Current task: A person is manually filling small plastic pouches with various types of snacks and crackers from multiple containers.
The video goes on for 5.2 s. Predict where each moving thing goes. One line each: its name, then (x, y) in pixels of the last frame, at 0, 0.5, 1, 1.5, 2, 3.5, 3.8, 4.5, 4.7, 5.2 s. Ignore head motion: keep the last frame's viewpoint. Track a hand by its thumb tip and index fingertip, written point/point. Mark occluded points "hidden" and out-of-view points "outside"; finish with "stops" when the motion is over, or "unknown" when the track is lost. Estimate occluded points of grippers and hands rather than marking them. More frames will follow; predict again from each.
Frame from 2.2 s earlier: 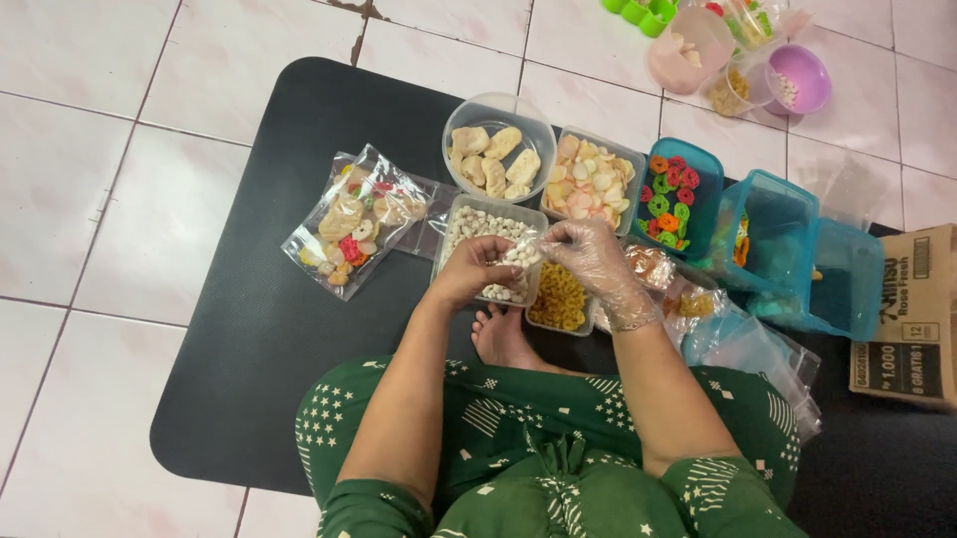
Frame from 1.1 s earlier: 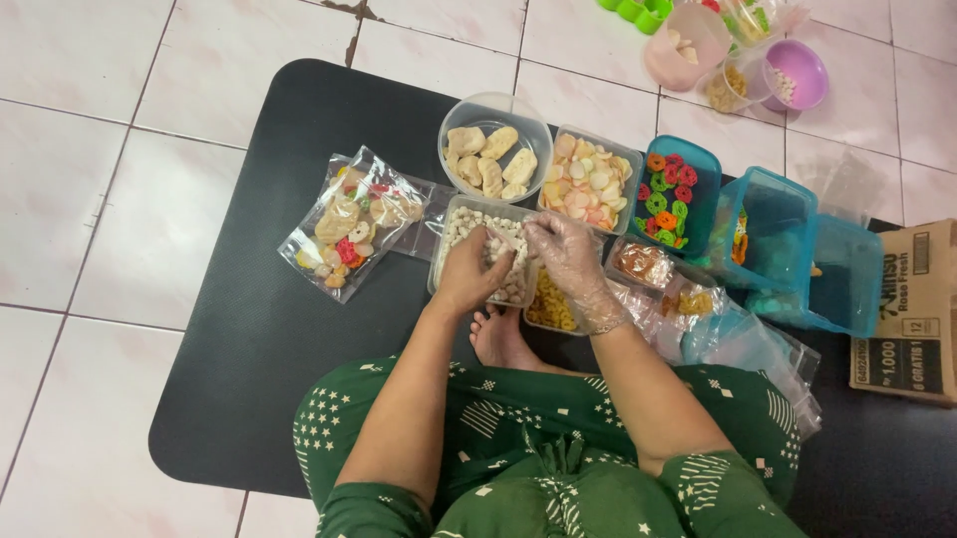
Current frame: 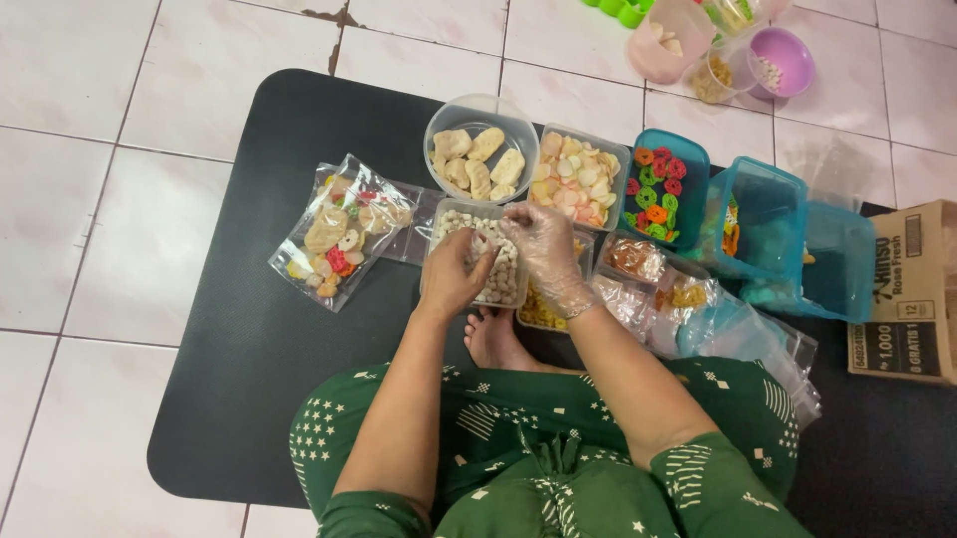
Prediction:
small clear pouch of white round snacks: (481, 251) (487, 256) (495, 261) (522, 277) (575, 313) (674, 407) (680, 419) (676, 436) (679, 433) (689, 448)
left hand: (494, 254)/(482, 242) (500, 260)/(486, 250) (504, 269)/(493, 255) (523, 268)/(522, 260) (579, 310)/(577, 290) (672, 400)/(666, 379) (677, 411)/(672, 398) (681, 419)/(667, 417) (664, 423)/(657, 414) (682, 441)/(684, 435)
right hand: (497, 227)/(500, 218) (477, 238)/(486, 229) (491, 248)/(492, 245) (524, 256)/(525, 256) (586, 302)/(592, 299) (706, 408)/(711, 403) (709, 422)/(712, 418) (700, 422)/(700, 422) (713, 427)/(711, 429) (712, 446)/(719, 442)

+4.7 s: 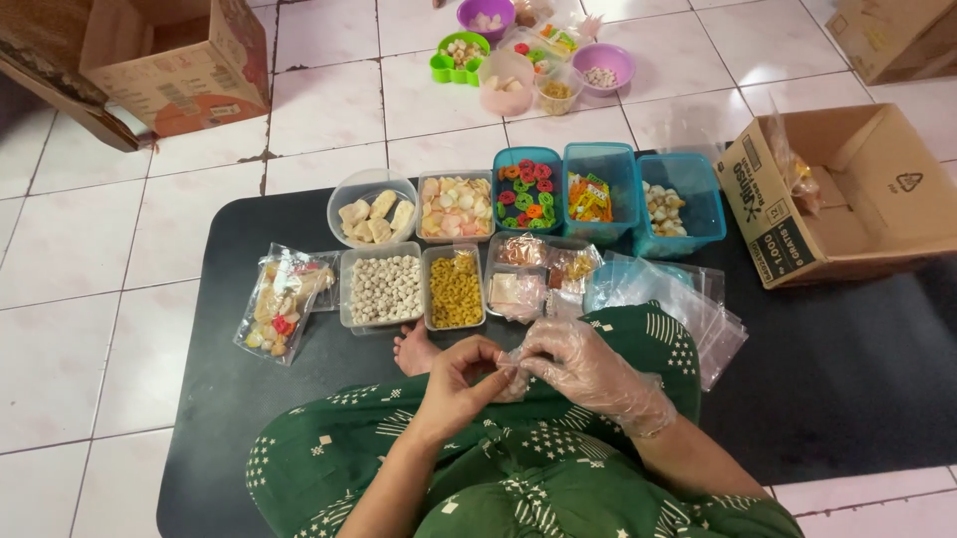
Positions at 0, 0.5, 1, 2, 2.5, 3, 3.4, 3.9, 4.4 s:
right hand: (520, 360)/(521, 362) (529, 377)/(528, 370) (527, 365)/(523, 358) (514, 371)/(515, 365) (516, 365)/(515, 365) (519, 366)/(521, 366) (521, 372)/(519, 369) (518, 378)/(516, 374) (520, 382)/(513, 381)

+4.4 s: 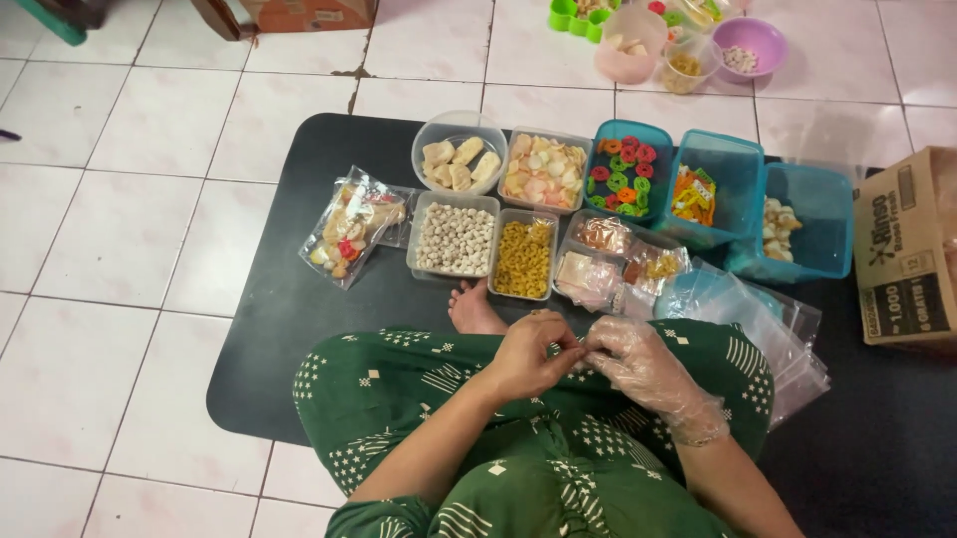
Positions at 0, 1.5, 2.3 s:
small clear pouch of white round snacks: (582, 356) (643, 329) (641, 336)
clear bag of mixed colorful crackers: (351, 227) (370, 225) (372, 232)
left hand: (581, 352)/(570, 356) (394, 276)/(337, 241) (388, 283)/(331, 240)
right hand: (585, 356)/(578, 354) (662, 316)/(664, 319) (661, 323)/(660, 328)

